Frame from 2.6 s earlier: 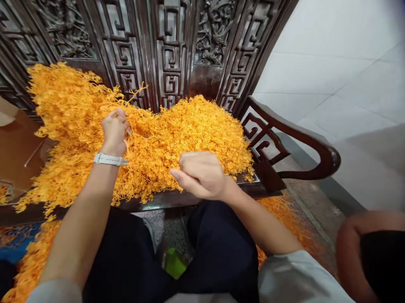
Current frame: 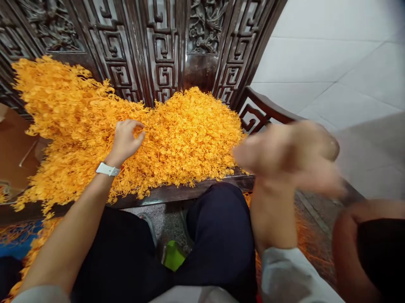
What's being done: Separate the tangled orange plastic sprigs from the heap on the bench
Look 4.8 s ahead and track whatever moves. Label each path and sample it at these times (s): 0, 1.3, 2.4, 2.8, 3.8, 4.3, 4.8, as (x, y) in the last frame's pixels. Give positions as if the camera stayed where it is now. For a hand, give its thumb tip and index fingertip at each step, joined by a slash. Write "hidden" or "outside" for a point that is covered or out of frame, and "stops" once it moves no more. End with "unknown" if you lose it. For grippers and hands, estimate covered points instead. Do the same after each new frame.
small orange plastic sprig: hidden (151, 133) (198, 78) (208, 64) (183, 89) hidden hidden
tangled orange plastic sprig bunch: hidden hidden hidden hidden (142, 117) (148, 143) (162, 164)
left hand: (146, 134)/(146, 129) (143, 145)/(134, 118) (145, 131)/(132, 103) (182, 122)/(174, 96) (139, 120)/(135, 125) (148, 130)/(139, 142) (167, 140)/(159, 151)
right hand: (234, 167)/(212, 159) (152, 129)/(155, 133) (210, 62)/(206, 76) (236, 19)/(211, 67) (165, 64)/(192, 107) (185, 100)/(191, 98) (168, 95)/(156, 119)

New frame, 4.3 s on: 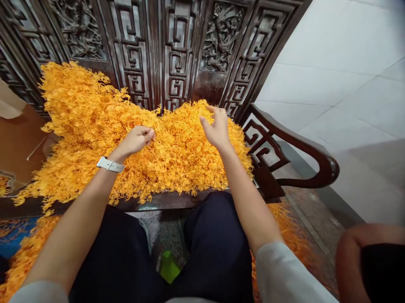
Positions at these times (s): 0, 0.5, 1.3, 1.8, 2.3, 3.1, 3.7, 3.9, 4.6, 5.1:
tangled orange plastic sprig bunch: (158, 147) (170, 168) (163, 176) (155, 166) (164, 151) (177, 171) (154, 172) (152, 179) (155, 166) (144, 179)
left hand: (159, 135)/(149, 146) (177, 146)/(169, 156) (192, 141)/(169, 154) (171, 132)/(150, 149) (170, 137)/(159, 153) (188, 157)/(175, 171) (164, 137)/(140, 155) (167, 139)/(143, 153) (178, 132)/(152, 146) (178, 141)/(152, 153)
right hand: (197, 110)/(202, 109) (185, 105)/(169, 125) (198, 102)/(191, 119) (219, 107)/(215, 112) unknown

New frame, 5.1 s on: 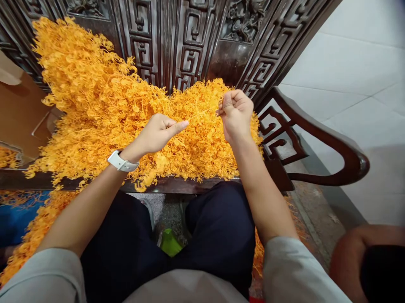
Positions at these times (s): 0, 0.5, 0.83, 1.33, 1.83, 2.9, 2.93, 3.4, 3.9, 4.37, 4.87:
tangled orange plastic sprig bunch: (152, 163) (159, 163) (147, 145) (154, 148) (165, 150) (154, 146) (155, 146) (149, 155) (151, 137) (167, 150) (155, 137)
left hand: (192, 123)/(161, 135) (186, 108)/(169, 133) (168, 94)/(170, 117) (168, 95)/(183, 102) (174, 89)/(173, 114) (167, 93)/(176, 100) (167, 94)/(176, 100) (174, 106)/(173, 98) (150, 81)/(169, 80) (189, 107)/(181, 101) unknown
right hand: (225, 88)/(223, 101) (244, 102)/(251, 94) (216, 107)/(226, 99) (176, 114)/(178, 112) (180, 111)/(181, 126) (218, 94)/(210, 104) (217, 96)/(206, 106) (231, 117)/(219, 130) (197, 108)/(193, 117) (198, 103)/(196, 113) (193, 116)/(192, 124)

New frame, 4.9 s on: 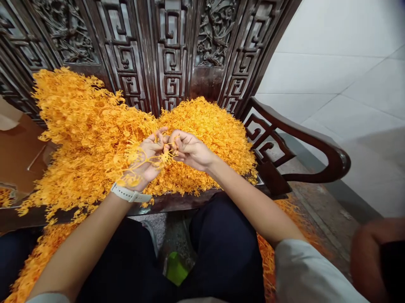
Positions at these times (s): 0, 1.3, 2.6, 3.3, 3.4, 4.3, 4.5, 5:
tangled orange plastic sprig bunch: (140, 164) (149, 184) (148, 178) (215, 111) (217, 108) hidden hidden hidden
branched orange plastic sprig: hidden hidden hidden hidden hidden (145, 125) (152, 129) (150, 154)
right hand: (172, 141)/(175, 147) (197, 123)/(195, 123) (174, 144)/(180, 147) (207, 121)/(209, 125) (208, 122)/(210, 126) (178, 147)/(183, 132) (172, 149)/(176, 145) (171, 170)/(180, 167)

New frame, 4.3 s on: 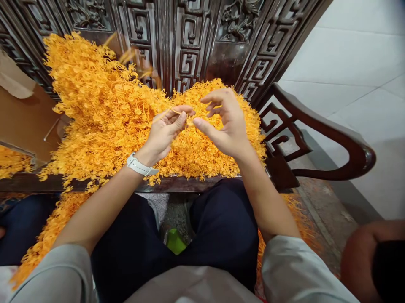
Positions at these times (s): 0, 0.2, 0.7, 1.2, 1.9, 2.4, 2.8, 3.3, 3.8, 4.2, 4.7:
branched orange plastic sprig: (161, 97) (168, 102) (165, 128) (150, 110) (176, 111) (191, 124) (165, 107) (198, 140) (191, 127) (193, 124) (192, 129)
left hand: (191, 111)/(191, 112) (188, 109)/(186, 110) (177, 121)/(170, 106) (150, 101)/(141, 94) (194, 116)/(180, 125) (204, 132)/(185, 144) (186, 109)/(175, 127) (207, 134)/(205, 141) (195, 116)/(190, 121) (198, 116)/(189, 128) (198, 120)/(189, 126)
right hand: (196, 122)/(201, 107) (187, 125)/(191, 121) (187, 144)/(195, 143) (239, 105)/(215, 110) (190, 116)/(190, 124) (230, 88)/(218, 107) (231, 94)/(228, 100) (200, 93)/(192, 113) (193, 100)/(194, 116) (205, 92)/(198, 105) (195, 98)/(195, 111)

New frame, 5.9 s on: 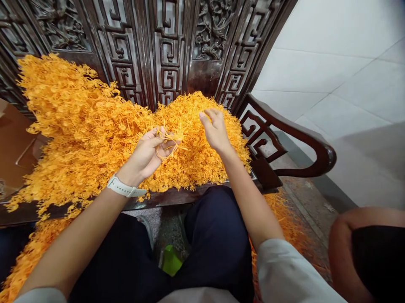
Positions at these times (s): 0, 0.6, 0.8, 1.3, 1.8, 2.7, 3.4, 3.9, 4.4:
branched orange plastic sprig: (168, 141) (171, 142) (145, 124) (127, 121) (134, 116) (152, 113) (124, 124) (120, 125) (136, 126)
left hand: (167, 136)/(162, 133) (174, 144)/(166, 137) (155, 129)/(145, 122) (115, 108)/(126, 110) (155, 123)/(151, 126) (170, 131)/(162, 130) (136, 119)/(128, 118) (133, 123)/(124, 119) (146, 123)/(137, 121)
right hand: (198, 112)/(199, 112) (187, 128)/(186, 132) (205, 114)/(201, 111) (149, 167)/(153, 162) (159, 146)/(163, 148) (177, 118)/(170, 122) (181, 112)/(170, 122) (140, 239)/(137, 226) (158, 137)/(158, 145)

